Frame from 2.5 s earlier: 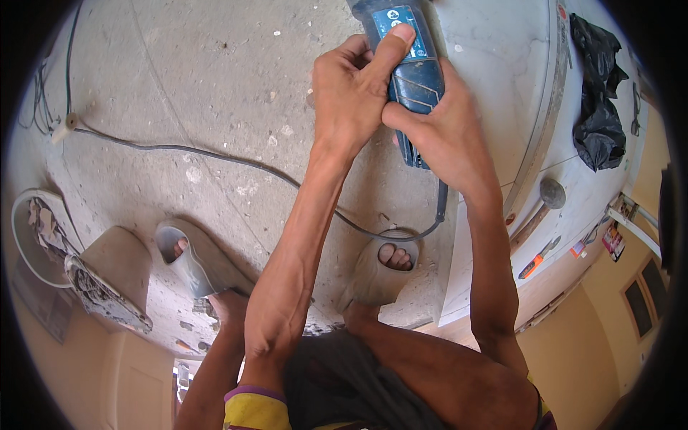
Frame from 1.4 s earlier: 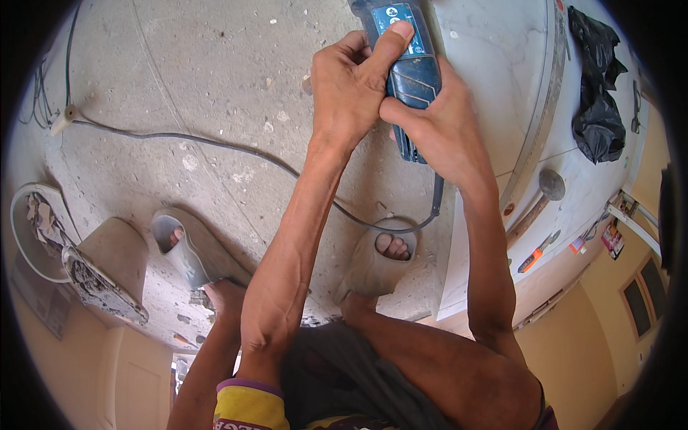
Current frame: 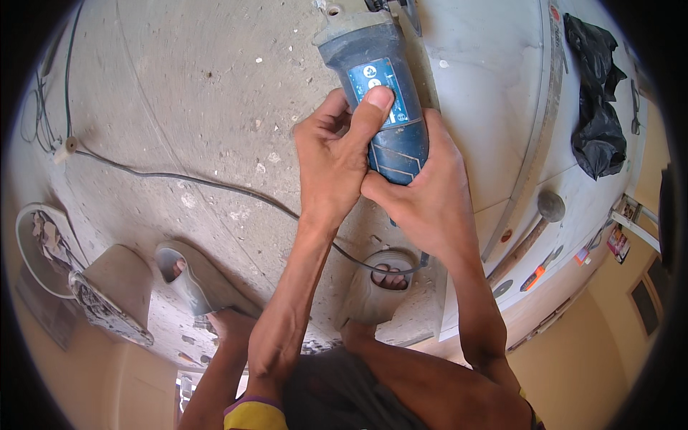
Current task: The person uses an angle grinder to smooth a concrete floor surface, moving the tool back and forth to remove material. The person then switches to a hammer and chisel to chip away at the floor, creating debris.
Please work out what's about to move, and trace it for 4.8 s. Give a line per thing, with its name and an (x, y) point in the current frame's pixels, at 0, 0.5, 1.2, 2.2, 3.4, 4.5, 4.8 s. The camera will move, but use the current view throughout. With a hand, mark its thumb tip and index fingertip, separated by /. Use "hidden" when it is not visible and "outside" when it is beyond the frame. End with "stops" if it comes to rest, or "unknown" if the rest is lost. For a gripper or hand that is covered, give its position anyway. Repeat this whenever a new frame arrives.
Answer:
blue corded angle grinder: (382, 102) (380, 98) (398, 96) (397, 99) (389, 106) (382, 126) (393, 120)
left hand: (382, 86)/(388, 99) (383, 84)/(387, 100) (397, 83)/(398, 99) (395, 91)/(391, 105) (395, 93)/(389, 108) (388, 110)/(389, 119) (400, 107)/(398, 112)
right hand: (361, 172)/(401, 138) (362, 171)/(405, 138) (374, 164)/(404, 131) (371, 165)/(402, 129) (366, 172)/(400, 140) (371, 193)/(405, 151) (377, 190)/(411, 150)

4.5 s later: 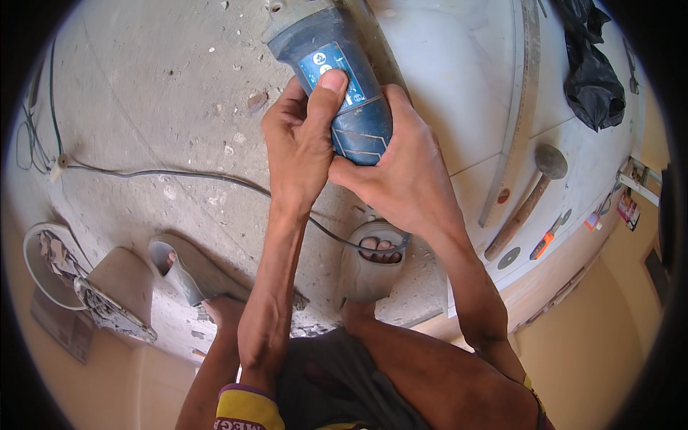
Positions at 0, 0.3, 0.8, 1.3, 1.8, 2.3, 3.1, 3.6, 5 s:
blue corded angle grinder: (338, 88) (346, 80) (361, 71) (360, 74) (358, 73) (360, 78) (360, 78) (359, 79) (341, 101)
left hand: (333, 69)/(347, 82) (344, 63)/(354, 73) (356, 55)/(361, 80) (357, 56)/(361, 76) (352, 55)/(360, 75) (356, 59)/(362, 79) (355, 60)/(361, 81) (356, 64)/(361, 85) (337, 74)/(353, 106)
right hand: (334, 159)/(372, 113) (339, 154)/(377, 111) (342, 147)/(376, 106) (342, 148)/(372, 107) (339, 146)/(369, 103) (341, 150)/(370, 109) (342, 151)/(369, 109) (342, 153)/(370, 112) (340, 183)/(379, 128)

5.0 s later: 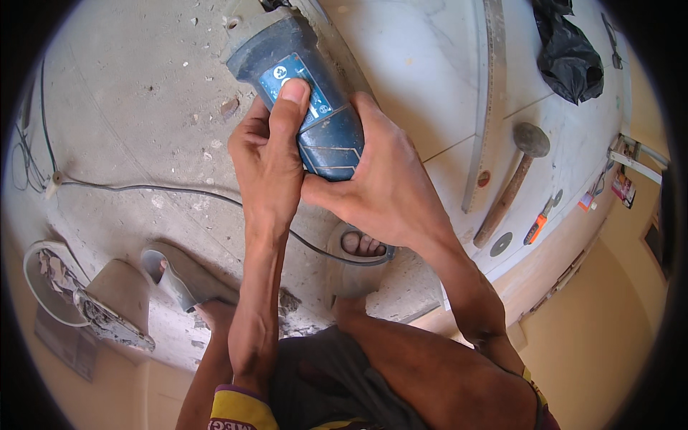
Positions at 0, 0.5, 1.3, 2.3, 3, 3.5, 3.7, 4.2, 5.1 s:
blue corded angle grinder: (301, 99) (319, 75) (323, 81) (327, 88) (330, 95) (334, 99) (334, 101) (336, 106) (343, 115)
left hand: (291, 73)/(315, 103) (309, 58)/(325, 76) (314, 62)/(330, 83) (319, 71)/(332, 92) (324, 80)/(334, 99) (327, 84)/(338, 101) (329, 88)/(338, 104) (331, 92)/(340, 109) (339, 103)/(345, 119)
right hand: (307, 177)/(344, 122) (312, 155)/(337, 109) (316, 154)/(341, 112) (318, 160)/(345, 123) (320, 166)/(346, 127) (324, 168)/(350, 131) (325, 170)/(350, 131) (327, 174)/(353, 137) (333, 182)/(357, 144)

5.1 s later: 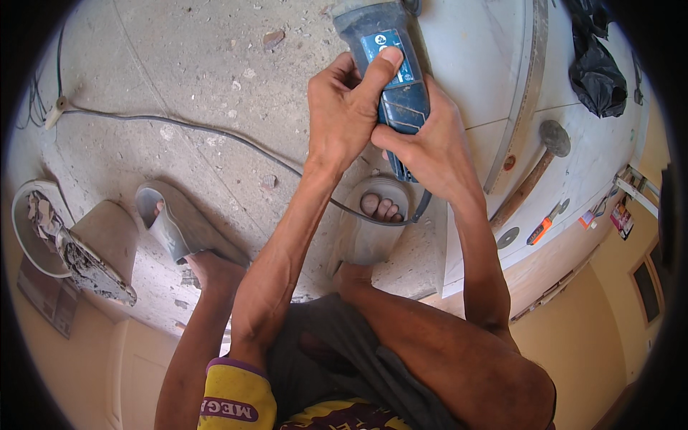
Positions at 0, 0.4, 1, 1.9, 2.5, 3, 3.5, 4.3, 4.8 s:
blue corded angle grinder: (391, 69) (392, 72) (394, 78) (396, 90) (398, 99) (400, 103) (401, 108) (403, 115) (406, 123)
left hand: (395, 52)/(390, 75) (396, 56)/(391, 78) (398, 63)/(393, 83) (402, 77)/(395, 95) (404, 87)/(396, 103) (405, 92)/(397, 106) (407, 97)/(399, 111) (409, 108)/(398, 120) (412, 116)/(401, 127)
right hand: (370, 132)/(395, 102) (371, 135)/(395, 105) (372, 140)/(397, 111) (376, 151)/(400, 120) (379, 158)/(401, 128) (380, 163)/(402, 130) (380, 168)/(401, 133) (383, 173)/(404, 141) (386, 179)/(407, 143)

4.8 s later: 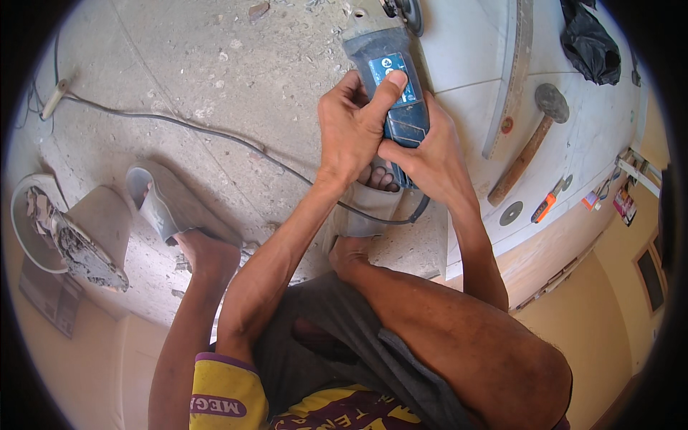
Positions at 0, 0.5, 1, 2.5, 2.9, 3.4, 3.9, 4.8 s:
blue corded angle grinder: (396, 85) (397, 89) (397, 91) (405, 108) (406, 112) (407, 116) (408, 121) (410, 131)
left hand: (399, 74)/(391, 91) (401, 80)/(394, 95) (402, 81)/(395, 99) (410, 101)/(400, 112) (410, 107)/(401, 117) (412, 111)/(402, 121) (414, 117)/(403, 126) (415, 128)/(406, 133)
right hand: (378, 142)/(399, 108) (378, 147)/(400, 111) (379, 149)/(400, 115) (387, 164)/(406, 129) (389, 168)/(407, 131) (390, 171)/(408, 135) (391, 176)/(409, 139) (394, 183)/(412, 145)

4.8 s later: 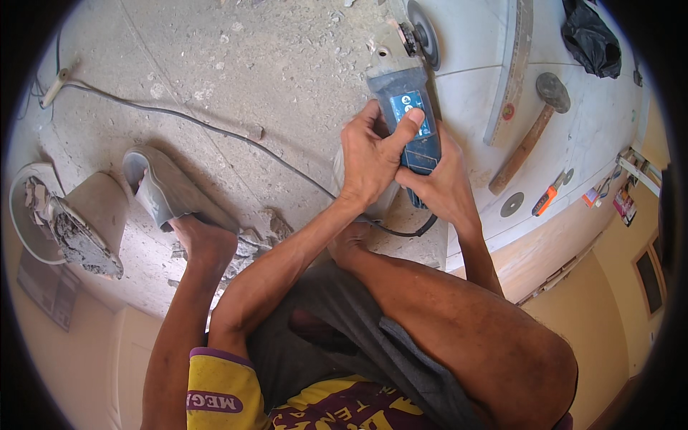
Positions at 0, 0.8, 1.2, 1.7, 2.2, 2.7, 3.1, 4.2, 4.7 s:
blue corded angle grinder: (411, 115) (413, 122) (414, 125) (404, 131) (379, 129) (280, 41) outside (91, 141) (114, 73)
left hand: (415, 112)/(406, 118) (420, 121)/(406, 128) (423, 124)/(407, 127) (412, 132)/(403, 129) (391, 130)/(383, 120) (266, 41)/(284, 47) outside (95, 124)/(94, 136) (133, 52)/(127, 62)
right hand: (394, 168)/(412, 131) (396, 174)/(414, 138) (397, 176)/(415, 140) (388, 184)/(414, 150) (375, 190)/(407, 146) (292, 120)/(325, 67) (266, 55)/outside (317, 182)/(316, 140) (305, 180)/(305, 145)

